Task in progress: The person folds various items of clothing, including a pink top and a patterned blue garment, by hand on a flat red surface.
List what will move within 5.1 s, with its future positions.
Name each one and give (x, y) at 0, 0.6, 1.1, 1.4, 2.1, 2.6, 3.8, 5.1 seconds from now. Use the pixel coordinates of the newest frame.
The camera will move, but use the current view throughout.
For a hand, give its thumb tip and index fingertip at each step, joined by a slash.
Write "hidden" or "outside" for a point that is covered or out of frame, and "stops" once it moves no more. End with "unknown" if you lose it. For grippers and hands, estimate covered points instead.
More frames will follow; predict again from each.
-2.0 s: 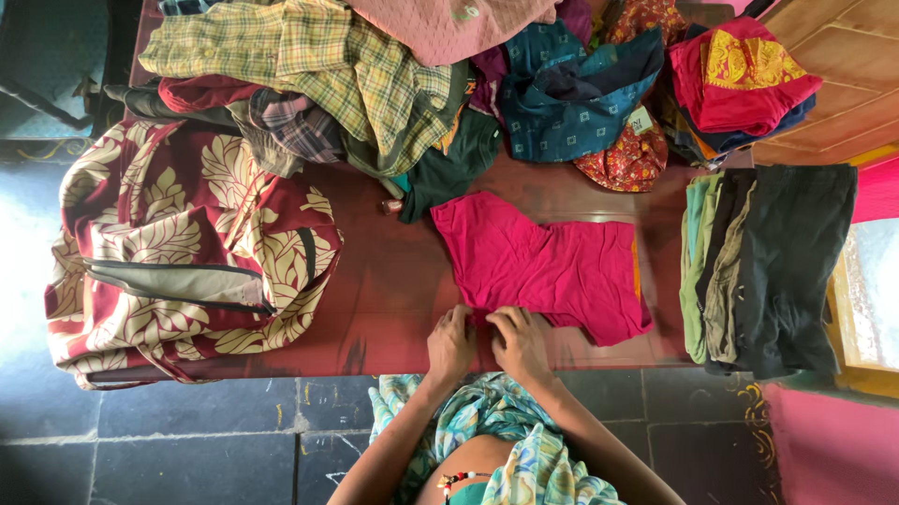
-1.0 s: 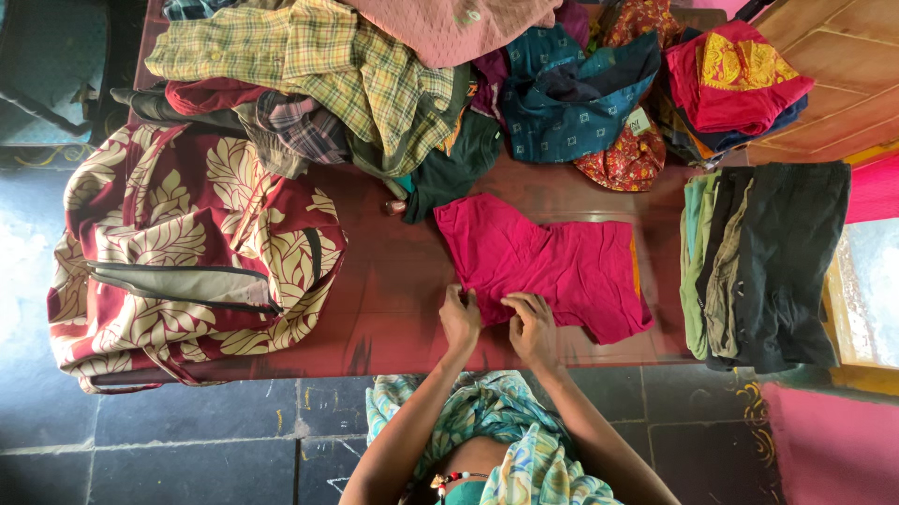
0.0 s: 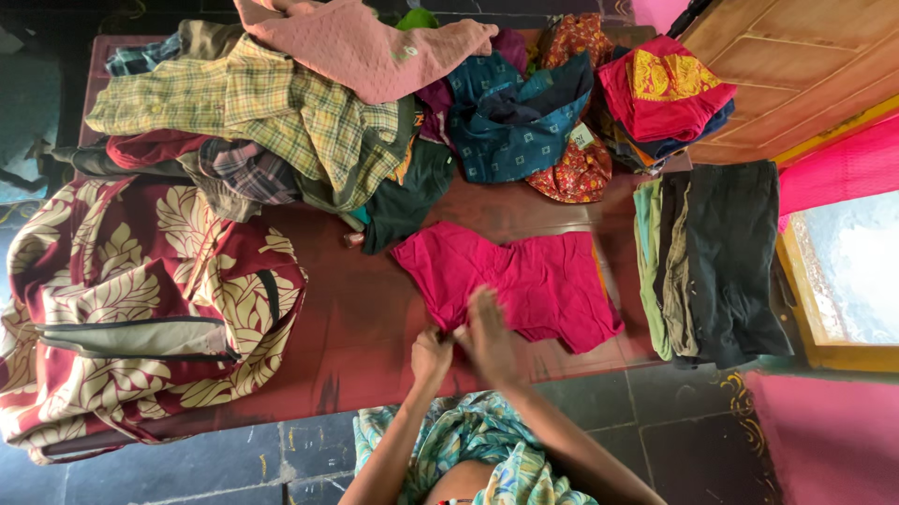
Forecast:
bright pink top: (508, 282) (508, 284) (502, 282) (504, 283) (506, 285) (505, 284) (512, 276) (531, 288)
left hand: (455, 330)/(442, 331) (453, 328)/(445, 343) (463, 336)/(444, 344) (459, 330)/(450, 344) (464, 336)/(442, 305) (531, 293)/(523, 258) (534, 298)/(515, 253) (424, 269)/(413, 265)
right hand: (459, 331)/(475, 297) (536, 275)/(568, 254) (595, 295)/(606, 291) (612, 281)/(623, 287) (605, 286)/(617, 279) (585, 235)/(594, 242) (534, 273)/(550, 239) (529, 333)/(576, 313)

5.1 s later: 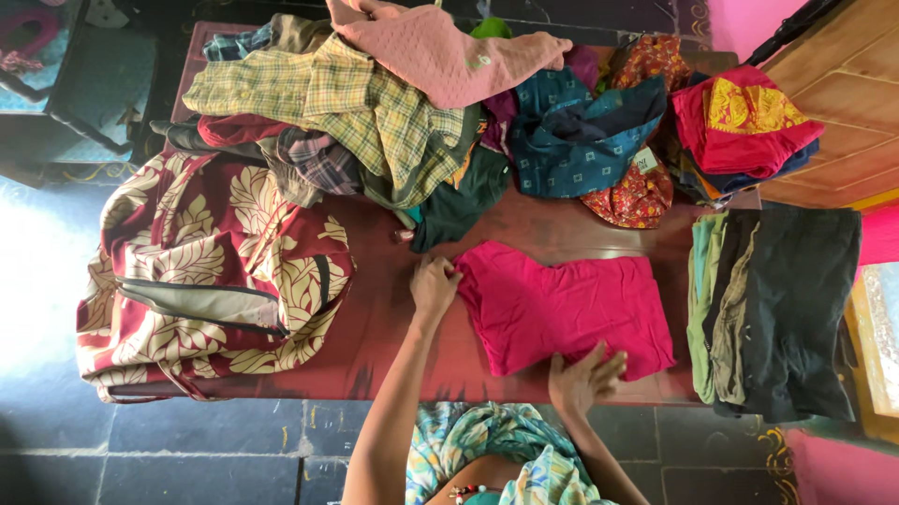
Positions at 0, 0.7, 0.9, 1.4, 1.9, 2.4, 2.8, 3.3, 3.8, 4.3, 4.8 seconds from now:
bright pink top: (565, 309) (574, 271) (571, 275) (571, 275) (575, 277) (572, 298) (526, 308) (535, 304) (533, 312) stops
left hand: (460, 276)/(450, 270) (455, 296)/(451, 296) (446, 295)/(445, 294) (505, 315)/(498, 279) (478, 300)/(461, 271) (517, 302)/(512, 276) (517, 298)/(518, 317) (516, 308)/(501, 308) (524, 296)/(531, 267) (583, 259)/(567, 240) (579, 245)/(577, 242)
right hand: (556, 353)/(607, 339) (500, 307)/(518, 277) (494, 312)/(512, 282) (499, 317)/(513, 284) (476, 336)/(508, 290) (508, 351)/(499, 331) (527, 372)/(520, 358) (556, 331)/(572, 332) (566, 362)/(584, 345) (578, 285)/(584, 287) (577, 284)/(586, 287)

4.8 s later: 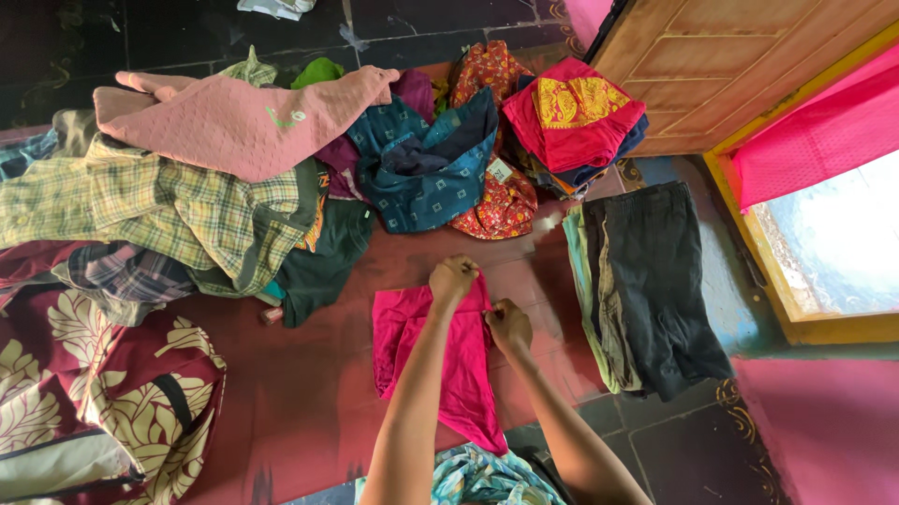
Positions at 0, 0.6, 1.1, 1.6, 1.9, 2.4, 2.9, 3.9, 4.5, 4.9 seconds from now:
left hand: (477, 271)/(475, 268) (471, 273)/(466, 252) (407, 302)/(402, 292) (422, 310)/(416, 291) (441, 327)/(425, 299) (438, 320)/(405, 292) (430, 318)/(403, 293) (482, 271)/(471, 269) (478, 274)/(477, 268) (456, 292)/(448, 282)
right hand: (485, 311)/(496, 310) (490, 312)/(500, 298) (412, 330)/(423, 295) (427, 327)/(439, 291) (451, 319)/(462, 290) (459, 298)/(485, 267) (452, 323)/(473, 288) (456, 322)/(477, 287) (453, 323)/(474, 285) (455, 313)/(477, 281)

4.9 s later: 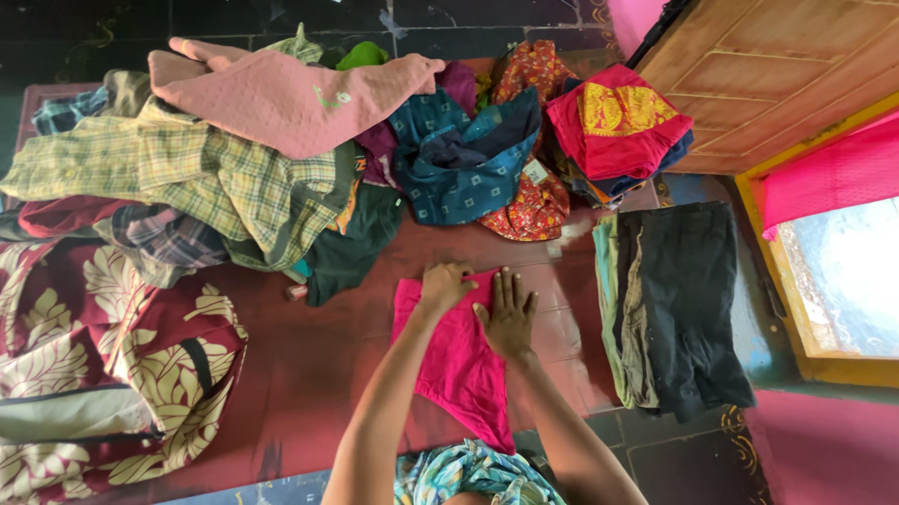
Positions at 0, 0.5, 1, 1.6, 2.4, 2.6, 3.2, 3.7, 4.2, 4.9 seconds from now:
bright pink top: (457, 346) (455, 347) (454, 350) (460, 351) (457, 345) (462, 351) (452, 344) (436, 342) (435, 339) (445, 338)
left hand: (477, 285)/(470, 274) (421, 280)/(418, 282) (390, 279)/(389, 272) (454, 316)/(424, 283) (442, 310)/(421, 279) (445, 311)/(423, 279) (397, 347)/(369, 319) (452, 353)/(441, 318) (442, 340)/(429, 306) (395, 351)/(376, 320)
right hand: (475, 305)/(500, 275) (475, 305)/(499, 274) (476, 304)/(501, 275) (479, 304)/(504, 274) (466, 298)/(496, 281) (474, 290)/(508, 270) (402, 343)/(424, 305) (442, 370)/(444, 335) (466, 357)/(489, 329) (503, 370)/(539, 342)

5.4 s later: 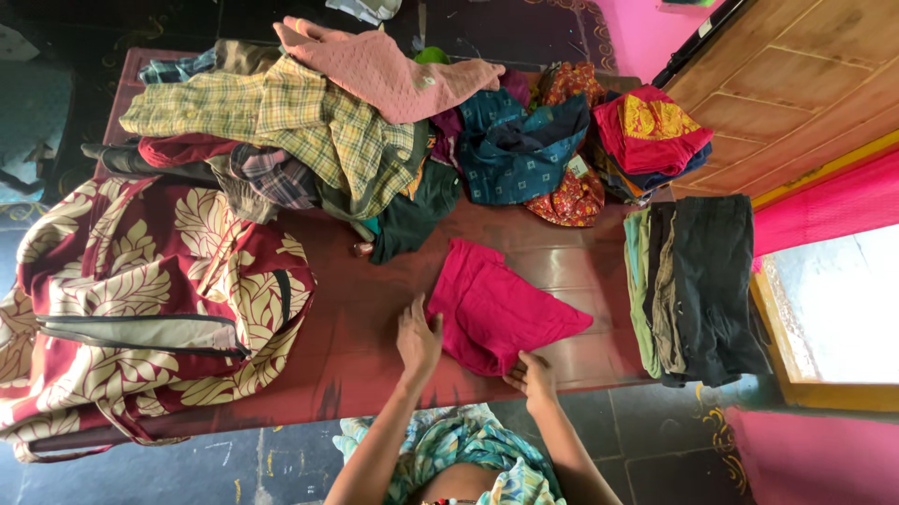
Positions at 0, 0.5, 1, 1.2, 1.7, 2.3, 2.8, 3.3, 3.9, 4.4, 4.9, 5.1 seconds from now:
bright pink top: (496, 309) (483, 302) (464, 294) (456, 300) (447, 304) (460, 315) (471, 312) (476, 311) (475, 311) (472, 317) (466, 327) (466, 330)
left hand: (441, 316)/(424, 295) (523, 355)/(516, 314) (489, 338)/(487, 301) (475, 333)/(475, 312) (480, 351)/(453, 315) (454, 361)/(452, 322) (473, 327)/(466, 318) (456, 314)/(425, 284) (453, 311)/(435, 277) (450, 313)/(424, 278) (437, 350)/(400, 310) (424, 343)/(400, 317)
right hand: (520, 348)/(518, 350) (528, 324)/(523, 326) (491, 314)/(499, 316) (470, 312)/(477, 310) (453, 304)/(459, 271) (460, 301)/(479, 273) (474, 301)/(496, 278) (472, 302)/(498, 278) (470, 302)/(493, 276) (468, 305)/(492, 279) (500, 311)/(531, 303) (497, 319)/(511, 324)

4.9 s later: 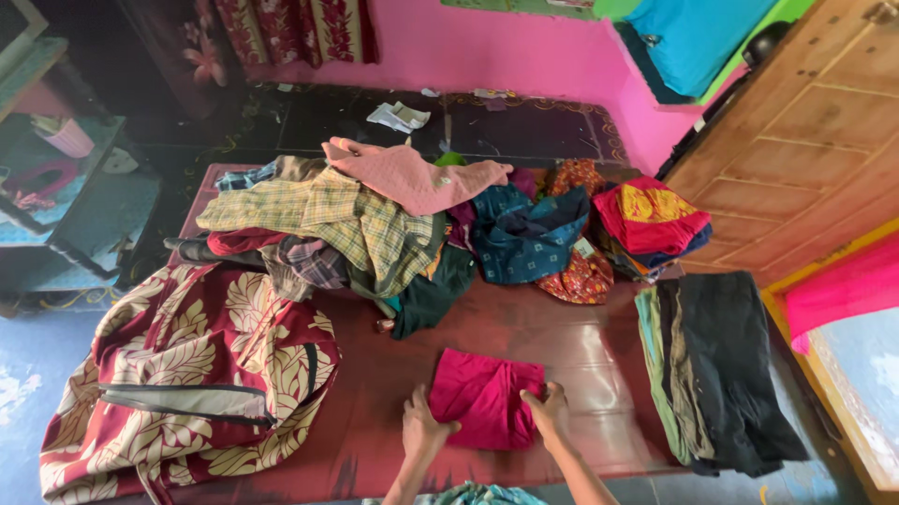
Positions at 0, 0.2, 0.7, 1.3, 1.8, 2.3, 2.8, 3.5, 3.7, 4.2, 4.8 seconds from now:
bright pink top: (485, 400) (486, 404) (524, 383) (665, 209) (654, 224) (654, 219) (636, 226) (656, 220) stops
blue patterned garment: (527, 233) (527, 233) (527, 233) (527, 233) (527, 233) (527, 233) (527, 233) (527, 233) (527, 233) (533, 290) (542, 385)
left hand: (458, 426)/(420, 384) (445, 418)/(422, 391) (486, 374)/(481, 374) (626, 217)/(606, 206) (647, 229)/(631, 208) (661, 229)/(646, 223) (634, 240)/(618, 219) (601, 222)/(585, 193) (561, 250)/(529, 210) (554, 340)/(554, 317) (477, 345)/(475, 333)
right hand: (519, 383)/(550, 373) (517, 392)/(533, 397) (555, 359)/(547, 361) (678, 218)/(694, 179) (670, 222)/(682, 204) (683, 211)/(683, 199) (628, 243)/(639, 217) (622, 228)/(628, 195) (572, 236)/(585, 201) (541, 314)/(546, 287) (599, 391)/(623, 368)

